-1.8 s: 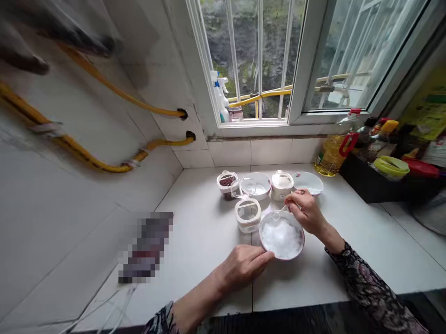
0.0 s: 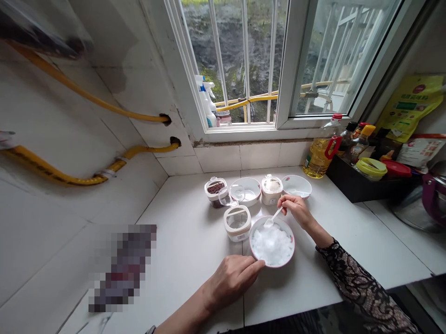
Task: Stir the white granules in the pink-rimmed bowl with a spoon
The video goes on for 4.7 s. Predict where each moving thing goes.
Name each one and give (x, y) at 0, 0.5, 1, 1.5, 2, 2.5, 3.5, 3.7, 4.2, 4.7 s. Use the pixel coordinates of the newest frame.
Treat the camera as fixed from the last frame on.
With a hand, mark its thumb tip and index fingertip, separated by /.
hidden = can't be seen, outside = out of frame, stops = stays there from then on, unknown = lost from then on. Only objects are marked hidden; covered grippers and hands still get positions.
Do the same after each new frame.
small white plastic spoon: (275, 216) (252, 208) (274, 216) (272, 218) (270, 221) (269, 221) (270, 220) (270, 219) (269, 220) (267, 222)
left hand: (255, 267)/(263, 265) (256, 266)/(264, 264) (255, 268)/(263, 264) (252, 274)/(264, 266) (249, 274)/(262, 268) (253, 271)/(258, 268) (240, 258)/(250, 255) (244, 261)/(254, 258) (252, 263)/(259, 259) (250, 266)/(260, 262)
right hand: (282, 204)/(278, 208) (265, 207)/(259, 208) (279, 209)/(276, 216) (280, 207)/(275, 214) (276, 212)/(272, 219) (278, 210)/(272, 213) (278, 208)/(273, 211) (278, 208)/(273, 211) (275, 209)/(270, 211) (275, 212)/(270, 217)

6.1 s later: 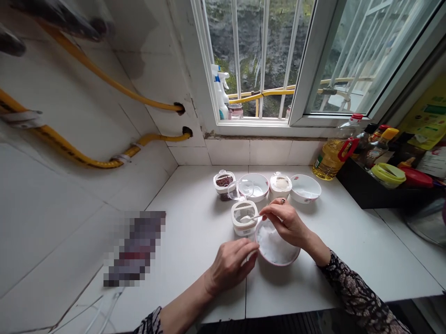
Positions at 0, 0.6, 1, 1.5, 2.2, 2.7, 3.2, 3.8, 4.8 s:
small white plastic spoon: (253, 217) (278, 213) (279, 219) (278, 219) (278, 219) (281, 217) (277, 218) (277, 218) (280, 211)
left hand: (254, 251)/(260, 249) (242, 225)/(225, 201) (241, 226)/(224, 202) (256, 257)/(265, 253) (255, 259)/(266, 259) (254, 261)/(266, 259) (255, 260)/(266, 259) (254, 262)/(265, 260) (252, 265)/(267, 265)
right hand: (268, 211)/(259, 217) (291, 203)/(285, 209) (285, 212)/(279, 218) (285, 213)/(277, 218) (284, 211)/(279, 217) (289, 206)/(285, 210) (286, 209)/(279, 214) (287, 207)/(283, 210) (288, 200)/(286, 203)

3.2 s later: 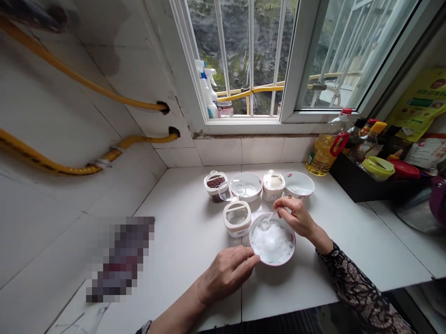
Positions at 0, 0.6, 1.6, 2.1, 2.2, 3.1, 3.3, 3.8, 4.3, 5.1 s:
small white plastic spoon: (270, 217) (271, 217) (273, 209) (255, 210) (270, 209) (271, 221) (273, 219) stops
right hand: (279, 207)/(273, 212) (281, 205)/(277, 208) (282, 198)/(280, 201) (274, 208)/(265, 209) (285, 201)/(278, 202) (277, 214)/(271, 222) (281, 209)/(277, 217) (280, 210)/(273, 217) (281, 206)/(275, 212) (280, 208)/(276, 216)

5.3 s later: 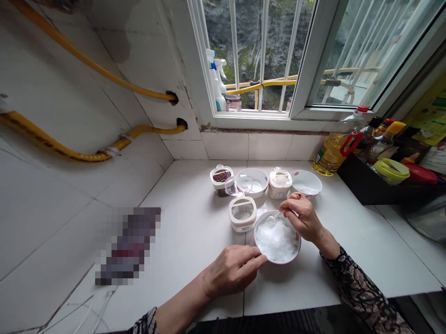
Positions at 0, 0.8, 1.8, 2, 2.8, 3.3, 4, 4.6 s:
small white plastic spoon: (276, 216) (277, 216) (268, 201) (253, 213) (274, 216) (278, 214) (253, 212) (275, 216)
right hand: (286, 208)/(280, 216) (286, 205)/(280, 212) (285, 196)/(280, 197) (270, 212)/(260, 215) (285, 206)/(279, 211) (289, 201)/(285, 205) (273, 211)/(262, 215) (283, 208)/(277, 214)

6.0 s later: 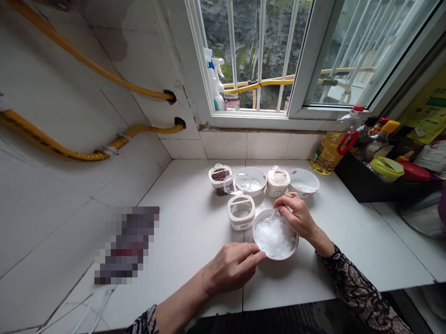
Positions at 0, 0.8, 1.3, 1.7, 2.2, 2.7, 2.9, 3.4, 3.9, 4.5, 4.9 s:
small white plastic spoon: (273, 214) (276, 212) (277, 206) (252, 209) (271, 215) (275, 212) (277, 210) (258, 200) (279, 210) (273, 214) (274, 212)
right hand: (281, 206)/(274, 211) (286, 199)/(282, 203) (287, 196)/(283, 198) (269, 208)/(259, 212) (280, 206)/(274, 212) (286, 200)/(281, 204) (288, 198)/(283, 201) (275, 197)/(269, 198) (291, 203)/(284, 209) (282, 206)/(276, 213) (287, 200)/(281, 205)

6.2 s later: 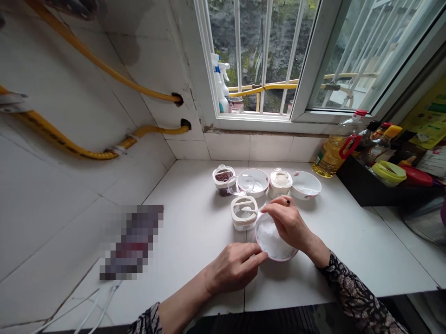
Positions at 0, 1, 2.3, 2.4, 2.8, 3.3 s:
small white plastic spoon: (254, 211) (276, 216) (277, 213) (278, 213) (266, 200) (270, 208)
right hand: (271, 212)/(261, 214) (287, 205)/(281, 211) (288, 202)/(283, 206) (289, 200)/(284, 204) (282, 196)/(276, 197) (287, 202)/(281, 205)

